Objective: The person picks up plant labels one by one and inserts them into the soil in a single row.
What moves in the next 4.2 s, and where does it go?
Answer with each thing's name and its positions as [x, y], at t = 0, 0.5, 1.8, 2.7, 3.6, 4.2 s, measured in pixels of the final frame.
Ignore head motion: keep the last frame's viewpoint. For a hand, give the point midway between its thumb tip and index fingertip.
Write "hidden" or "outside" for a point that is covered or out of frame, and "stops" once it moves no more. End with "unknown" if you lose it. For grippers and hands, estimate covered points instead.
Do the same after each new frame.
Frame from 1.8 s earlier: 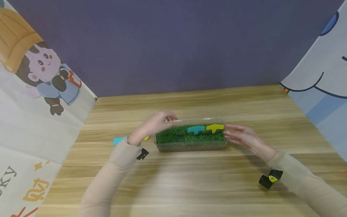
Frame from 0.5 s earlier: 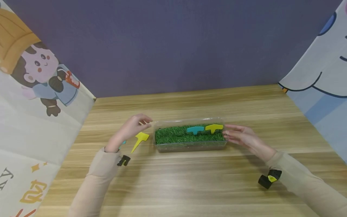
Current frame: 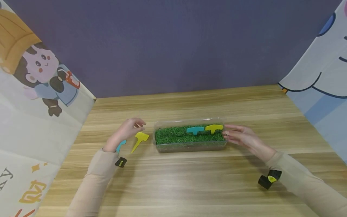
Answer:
left hand: [145, 127] [143, 130] [143, 139] [143, 138] [144, 135] [143, 133]

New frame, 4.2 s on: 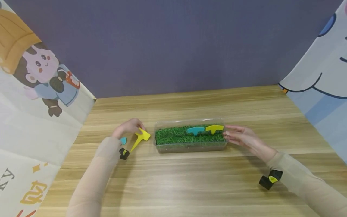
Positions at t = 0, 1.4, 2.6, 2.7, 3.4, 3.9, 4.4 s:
yellow T-shaped plant label: [142, 137] [142, 123] [161, 119] [162, 120] [172, 123] [176, 125] [179, 127]
left hand: [143, 133] [142, 119] [160, 117] [161, 117] [170, 121] [175, 124] [178, 125]

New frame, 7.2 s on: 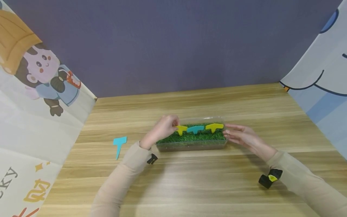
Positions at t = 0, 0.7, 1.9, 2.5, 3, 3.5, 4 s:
left hand: [180, 128] [182, 129] [165, 122] [147, 122] [135, 126] [127, 132] [124, 135]

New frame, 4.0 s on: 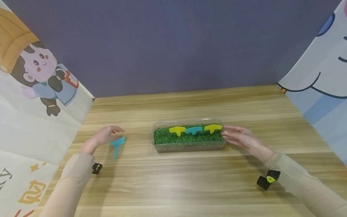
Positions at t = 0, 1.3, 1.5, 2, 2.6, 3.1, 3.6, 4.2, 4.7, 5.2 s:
blue T-shaped plant label: [118, 144] [118, 143] [118, 144] [118, 143] [117, 143] [116, 142] [119, 141] [129, 134] [135, 127] [142, 121]
left hand: [121, 136] [119, 141] [120, 141] [120, 142] [117, 144] [118, 138] [122, 136] [131, 129] [137, 122] [144, 117]

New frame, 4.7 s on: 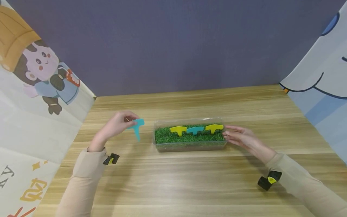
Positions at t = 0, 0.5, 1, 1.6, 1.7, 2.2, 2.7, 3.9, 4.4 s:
blue T-shaped plant label: [136, 126] [143, 120] [152, 119] [159, 121] [159, 122] [162, 125] [161, 127] [163, 130] [163, 130]
left hand: [138, 121] [145, 116] [154, 115] [161, 118] [162, 119] [163, 122] [164, 124] [166, 129] [166, 129]

